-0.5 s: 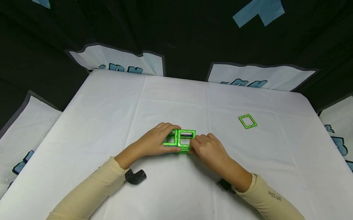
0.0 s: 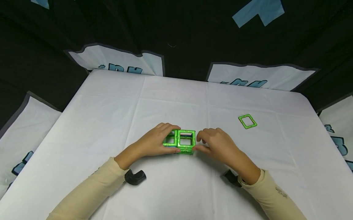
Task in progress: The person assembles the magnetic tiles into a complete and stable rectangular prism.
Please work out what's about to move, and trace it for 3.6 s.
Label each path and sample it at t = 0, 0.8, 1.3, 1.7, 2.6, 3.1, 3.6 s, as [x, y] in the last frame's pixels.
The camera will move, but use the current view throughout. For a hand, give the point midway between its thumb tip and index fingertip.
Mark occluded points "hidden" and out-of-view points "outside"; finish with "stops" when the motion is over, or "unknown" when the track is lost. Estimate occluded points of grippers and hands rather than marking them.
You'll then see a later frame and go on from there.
green square magnetic tile: [248, 121] [247, 121] [230, 126] [212, 134] [202, 140] [197, 142] hidden
right hand: [193, 144] [239, 121] [223, 124] [204, 134] [194, 141] [190, 140] [187, 140]

